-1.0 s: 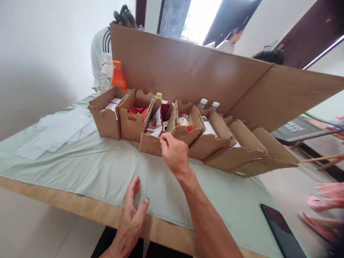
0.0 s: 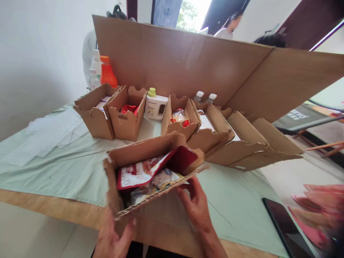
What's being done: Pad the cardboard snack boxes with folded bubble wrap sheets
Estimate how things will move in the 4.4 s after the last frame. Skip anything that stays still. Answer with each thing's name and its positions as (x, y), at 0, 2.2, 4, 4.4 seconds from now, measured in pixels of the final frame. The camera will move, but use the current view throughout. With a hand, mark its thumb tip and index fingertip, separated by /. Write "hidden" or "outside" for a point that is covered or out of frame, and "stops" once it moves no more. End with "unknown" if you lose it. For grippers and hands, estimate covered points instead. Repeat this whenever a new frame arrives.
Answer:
cardboard box with maroon and white snack pouches: (153, 176) (197, 154) stops
clear bubble wrap sheet: hidden (82, 171) (182, 200) (190, 211)
left hand: (128, 214)/(118, 194) (84, 180)/(85, 184) (150, 197)/(157, 198) (149, 215)/(160, 211)
right hand: (177, 184)/(181, 171) (140, 214)/(137, 202) (211, 210)/(209, 200) (225, 244)/(223, 243)

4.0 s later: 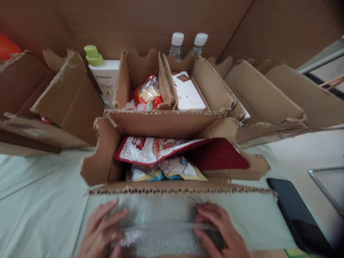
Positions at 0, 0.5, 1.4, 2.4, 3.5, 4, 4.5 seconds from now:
clear bubble wrap sheet: (161, 224) outside (160, 238) outside (92, 240) (80, 257) (78, 239)
left hand: (114, 232)/(122, 235) outside (145, 239)/(152, 213) outside/(126, 236) (77, 205)/(81, 178) outside outside/(66, 235)
right hand: (202, 223)/(199, 214) outside (173, 240)/(174, 212) outside outside outside outside

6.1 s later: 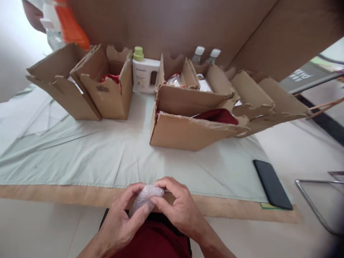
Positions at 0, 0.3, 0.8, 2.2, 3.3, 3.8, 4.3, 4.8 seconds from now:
cardboard box with maroon and white snack pouches: (195, 120) (195, 120) (201, 117) (194, 124) (202, 103) (147, 134) (127, 122) (123, 119)
clear bubble wrap sheet: (147, 198) (162, 196) (247, 111) (198, 128) hidden (160, 132) (144, 114) (149, 101)
left hand: (146, 202)/(148, 187) (156, 203)/(163, 199) (170, 125)/(177, 123) (167, 134)/(153, 113) (130, 156)/(119, 127) (133, 172)/(110, 149) (138, 173)/(108, 153) (142, 174)/(117, 155)
right hand: (155, 198)/(154, 192) (172, 202)/(164, 189) (272, 110)/(267, 112) (224, 140)/(223, 130) (286, 146)/(265, 120) (177, 130)/(177, 111) (158, 113)/(163, 96) (152, 117)/(150, 98)

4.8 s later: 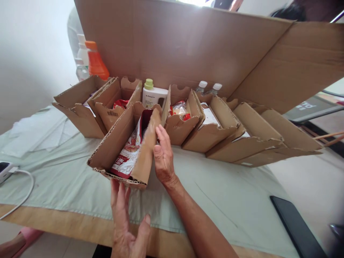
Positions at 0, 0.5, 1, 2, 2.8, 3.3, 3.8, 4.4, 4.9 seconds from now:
cardboard box with maroon and white snack pouches: (129, 147) (149, 122) (152, 99) stops
cardboard box with bright red snack bags: (116, 102) (116, 102) (116, 102) (161, 192) (172, 147) stops
clear bubble wrap sheet: (155, 129) (158, 118) (158, 105) stops
clear bubble wrap sheet: hidden hidden hidden hidden hidden (35, 130) (70, 190) (92, 192) (157, 204)
left hand: (143, 208)/(120, 183) (156, 167)/(145, 141) (139, 183)/(143, 173) (109, 200)/(106, 186) (67, 146)/(70, 138) (35, 130)/(26, 129) (127, 200)/(129, 210) (91, 204)/(97, 206) (134, 203)/(141, 197)
right hand: (157, 146)/(156, 127) (169, 145)/(164, 143) (143, 139)/(141, 127) (210, 219)/(212, 185) (184, 192)/(185, 183) (185, 191)/(183, 185) (153, 219)/(153, 200) (135, 195)/(134, 195) (177, 205)/(173, 194)

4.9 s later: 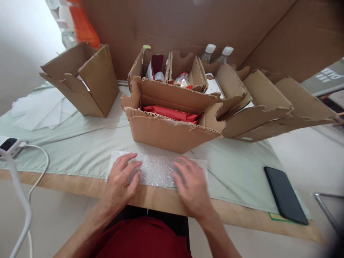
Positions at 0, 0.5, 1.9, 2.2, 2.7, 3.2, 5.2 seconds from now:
cardboard box with bright red snack bags: (169, 118) (169, 118) (169, 118) (169, 118) (169, 118) (169, 118) (175, 131)
clear bubble wrap sheet: (157, 171) (160, 171) (113, 157) (112, 156) (115, 161) (117, 166) hidden
left hand: (136, 169)/(142, 165) (119, 162)/(120, 155) (111, 175)/(107, 159) (112, 172)/(101, 158) (113, 180)/(113, 172) (110, 178)/(111, 170) (145, 141)/(152, 138)
right hand: (176, 172)/(172, 163) (213, 169)/(212, 160) (145, 180)/(138, 169) (137, 176)/(128, 173) (131, 180)/(124, 174) (128, 181)/(123, 174) unknown

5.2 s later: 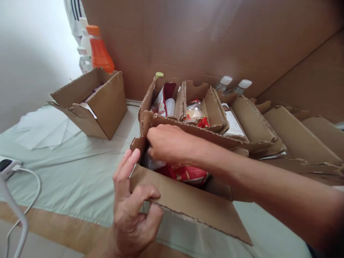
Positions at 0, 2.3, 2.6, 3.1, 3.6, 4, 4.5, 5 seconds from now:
cardboard box with bright red snack bags: (185, 179) (215, 192) (99, 171) (94, 153) (103, 143) (126, 109) stops
clear bubble wrap sheet: hidden hidden (59, 199) (81, 182) (101, 166) hidden hidden hidden
left hand: (148, 193)/(157, 197) outside/(99, 181) (51, 234)/(62, 202) unknown

